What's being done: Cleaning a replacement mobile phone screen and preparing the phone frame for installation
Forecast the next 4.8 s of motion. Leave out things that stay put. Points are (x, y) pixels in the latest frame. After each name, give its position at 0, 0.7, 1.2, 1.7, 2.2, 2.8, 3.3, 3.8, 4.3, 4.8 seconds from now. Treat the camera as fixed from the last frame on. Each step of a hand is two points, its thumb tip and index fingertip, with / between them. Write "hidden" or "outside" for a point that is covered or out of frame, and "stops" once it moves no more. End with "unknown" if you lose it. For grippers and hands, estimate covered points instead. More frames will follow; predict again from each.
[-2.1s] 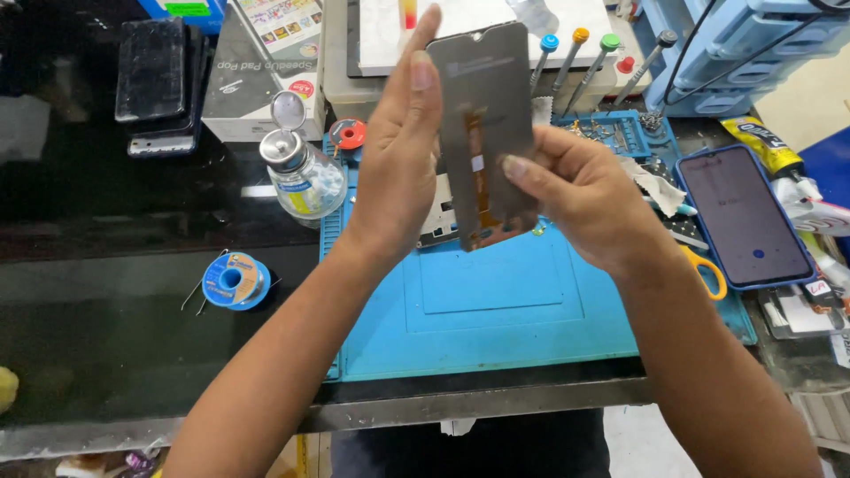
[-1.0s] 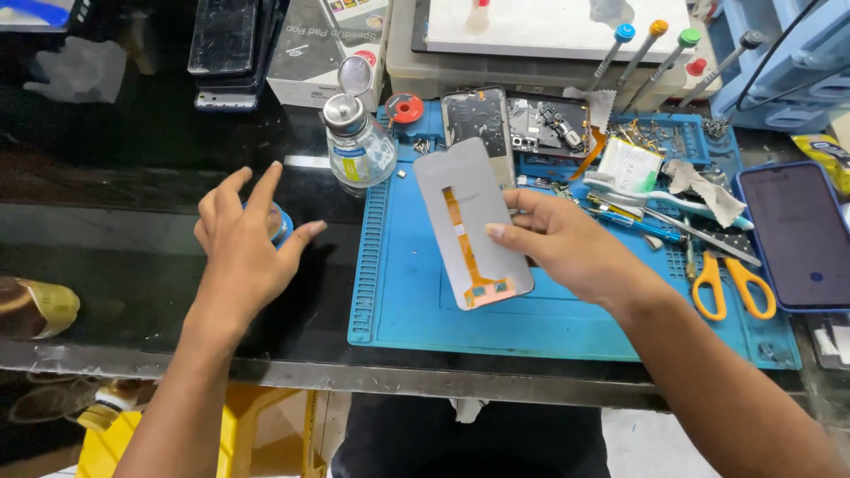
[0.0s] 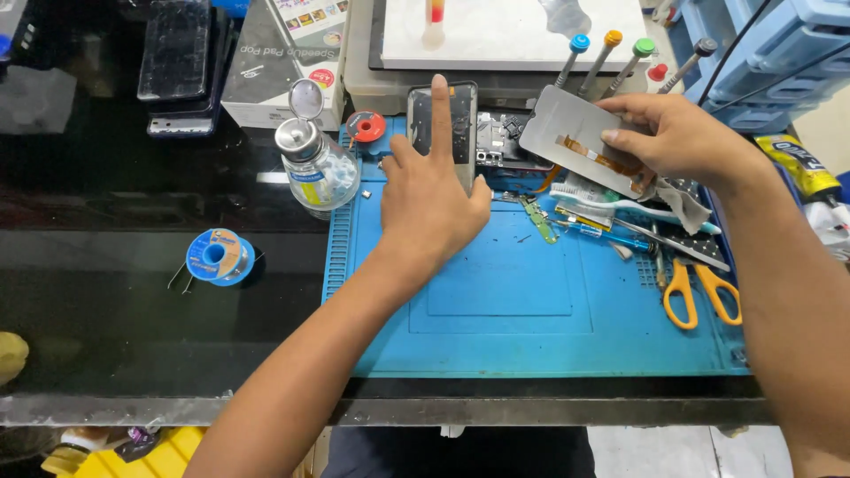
black and silver phone midframe: (444, 133) (423, 173) (470, 226) (494, 222) (495, 200) (506, 193) (543, 169) (580, 152) (527, 263) (474, 278)
left hand: (482, 180)/(435, 80) (408, 202)/(443, 135) (476, 227)/(496, 209) (472, 222)/(475, 197) (475, 222)/(464, 192) (468, 214)/(478, 198) (468, 229)/(468, 194) (417, 181)/(394, 212) (450, 194)/(465, 245) (476, 258)/(461, 222)
right hand: (610, 136)/(593, 105) (625, 114)/(616, 108) (539, 205)/(532, 162) (560, 194)/(558, 178) (526, 231)/(513, 202) (544, 212)/(524, 183) (584, 189)/(561, 156) (622, 174)/(609, 130) (546, 317)/(531, 291) (559, 250)/(562, 216)

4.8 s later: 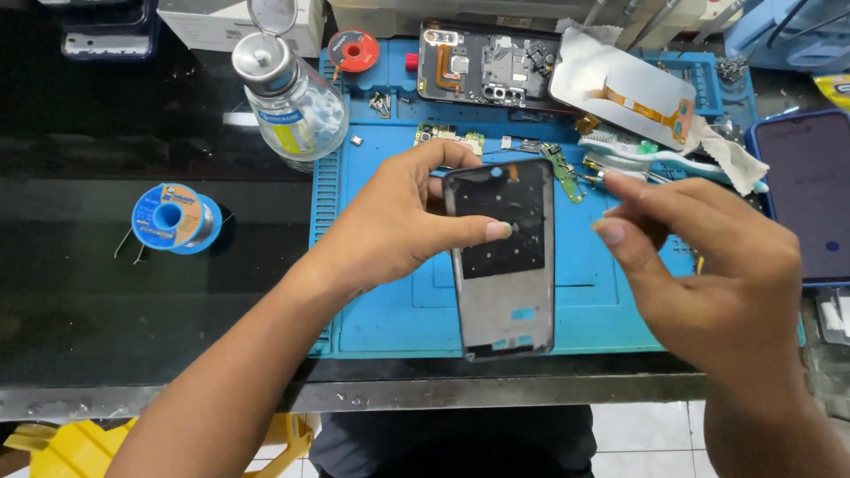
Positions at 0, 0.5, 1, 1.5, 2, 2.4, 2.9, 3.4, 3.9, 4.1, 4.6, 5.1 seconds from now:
black and silver phone midframe: (502, 258) (422, 265) (439, 285) (453, 279) stops
tiny thin black strip (earpiece mesh): (547, 196) (547, 196) (547, 196) hidden hidden hidden (539, 209) (528, 224) (543, 202) (540, 205) (540, 219) (557, 197)
left hand: (501, 230)/(480, 182) (472, 226)/(475, 199) (497, 252)/(499, 211) (502, 236)/(512, 201) (501, 188)/(514, 166) (490, 207)/(504, 188) (505, 220)/(519, 211) (521, 228)/(521, 217) (524, 201)/(534, 193) (525, 205)/(532, 194) (529, 213)/(538, 200) (513, 204)/(522, 180)
right hand: (606, 222)/(615, 178) (616, 193)/(615, 167) (553, 208)/(557, 187) (556, 200)/(566, 198) (550, 206)/(551, 219) (554, 202)/(548, 195) (556, 207)/(540, 183) (551, 223)/(539, 150) (570, 210)/(559, 142) (568, 217)/(561, 147) (559, 218)/(563, 156) (570, 201)/(588, 131)

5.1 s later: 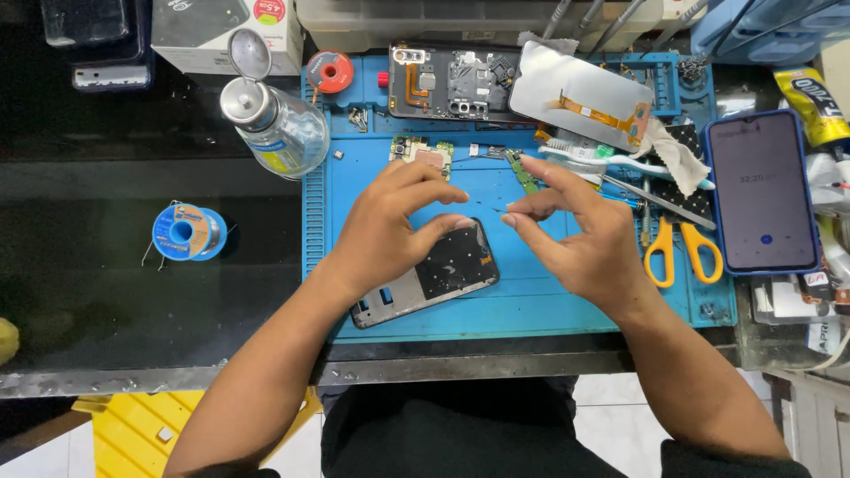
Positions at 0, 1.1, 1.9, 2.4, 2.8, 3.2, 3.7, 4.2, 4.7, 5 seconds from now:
tiny thin black strip (earpiece mesh): (501, 212) (485, 252) (491, 250) hidden hidden hidden hidden hidden hidden hidden
left hand: (468, 216)/(473, 198) (469, 249)/(479, 243) (467, 247)/(485, 242) (456, 240)/(482, 241) (457, 240)/(481, 242) (457, 238)/(481, 242) (458, 236)/(482, 241) (460, 230)/(479, 237) (451, 231)/(475, 232) (449, 231)/(478, 225)
right hand: (513, 215)/(522, 161) (493, 261)/(521, 212) (496, 258)/(517, 211) (498, 261)/(517, 214) (513, 264)/(526, 216) (520, 264)/(500, 242) (518, 267)/(493, 249) (516, 272)/(495, 251) (500, 253)/(498, 247) (497, 246)/(497, 246)

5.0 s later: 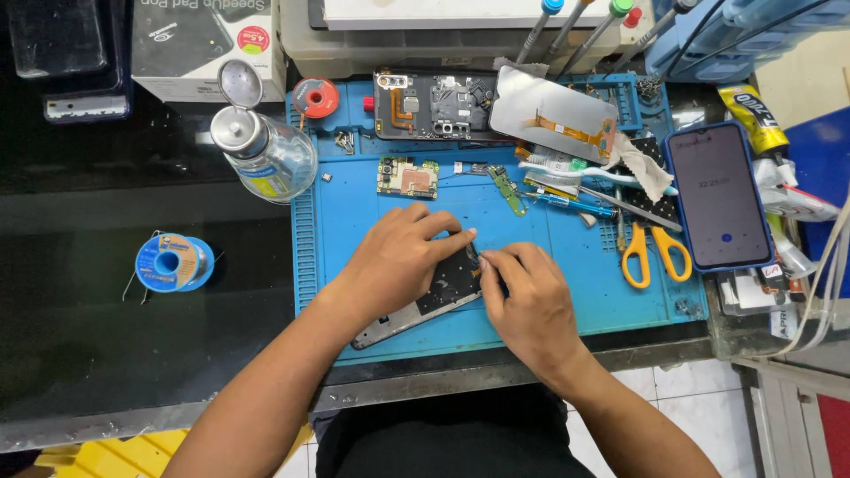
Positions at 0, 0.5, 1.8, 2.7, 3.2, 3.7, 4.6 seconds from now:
black and silver phone midframe: (412, 292) (410, 293) (413, 293) (415, 282) (423, 247) (381, 179) (366, 148)
tiny thin black strip (earpiece mesh): hidden hidden (488, 251) (507, 240) (512, 218) hidden hidden
left hand: (438, 247)/(465, 240) (441, 247)/(468, 239) (477, 240)/(472, 248) (448, 326)/(436, 239) (448, 283)/(454, 213) (411, 229)/(382, 139) (399, 205)/(361, 111)
right hand: (485, 259)/(485, 259) (486, 259)/(490, 262) (501, 260)/(494, 256) (517, 239)/(519, 241) (522, 216)/(523, 219) (456, 313)/(442, 313) outside/(366, 477)

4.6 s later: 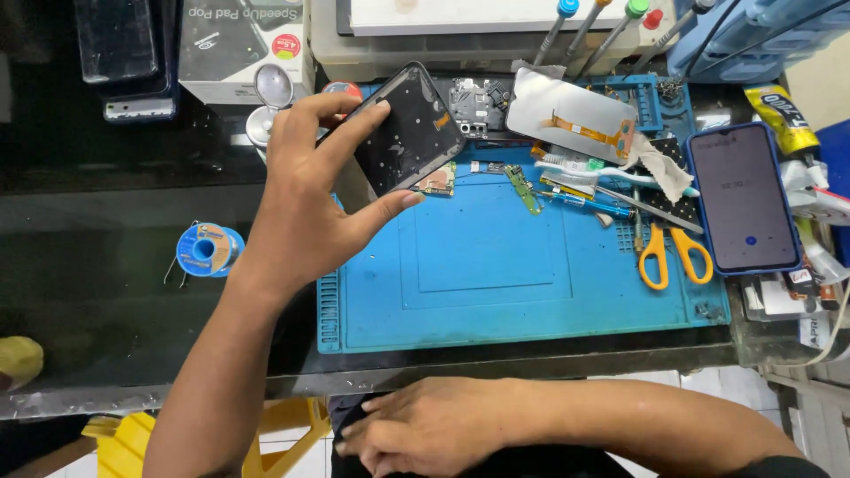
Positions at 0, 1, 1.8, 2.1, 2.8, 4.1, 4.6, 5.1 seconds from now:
black and silver phone midframe: (386, 143) (366, 131) (414, 147) (421, 152) (410, 161) (428, 239) stops
tiny thin black strip (earpiece mesh): hidden hidden hidden hidden hidden (503, 237) (519, 233) (517, 235)
left hand: (416, 197)/(383, 108) (399, 186)/(360, 93) (437, 195)/(418, 113) (446, 196)/(426, 118) (433, 206)/(411, 128) (495, 221)/(499, 231) (511, 227)/(510, 245) (506, 221)/(506, 240)
right hand: (378, 470)/(378, 457) (384, 473)/(385, 464) (441, 339)/(436, 342) (424, 387)/(408, 386) (393, 369)/(391, 372) (512, 243)/(506, 243) (523, 252)/(523, 230) (523, 240)/(521, 239)

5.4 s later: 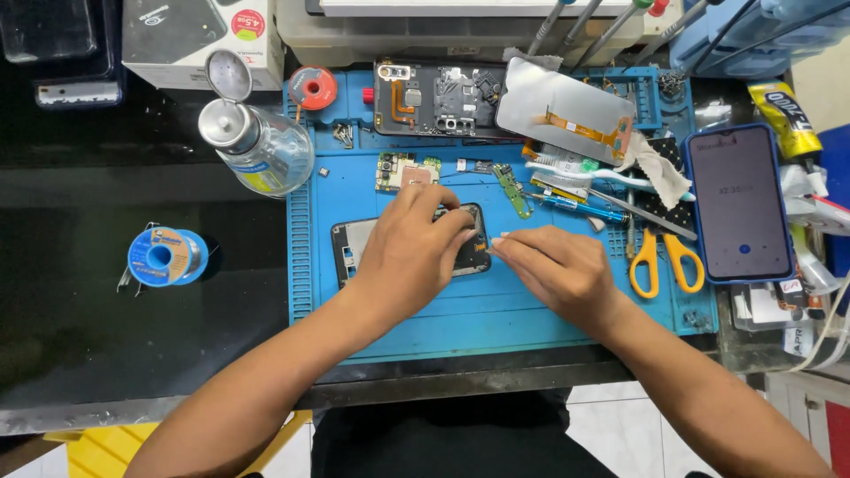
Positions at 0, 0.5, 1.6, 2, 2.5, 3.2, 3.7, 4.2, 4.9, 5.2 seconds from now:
black and silver phone midframe: (410, 246) (409, 244) (407, 245) (410, 244) (422, 233) (442, 240) (450, 220) (453, 222) (456, 233) (455, 234)
tiny thin black strip (earpiece mesh): (489, 240) (481, 236) (482, 236) (493, 207) (510, 165) (468, 157) (465, 146) (465, 144) (464, 150) (464, 152)
left hand: (464, 229)/(466, 220) (456, 230)/(461, 225) (456, 234)/(460, 225) (464, 273)/(459, 211) (449, 165)/(445, 149) (461, 146)/(465, 151) (452, 155)/(448, 125) (444, 149)/(459, 138) (449, 154)/(461, 145) (455, 149)/(462, 145)
right hand: (501, 244)/(498, 246) (493, 234)/(487, 234) (492, 237)/(487, 237) (500, 227)/(500, 227) (528, 158)/(529, 147) (475, 155)/(474, 152) (478, 142)/(476, 140) (477, 145)/(477, 140) (478, 151)/(477, 143) (476, 153)/(474, 146)

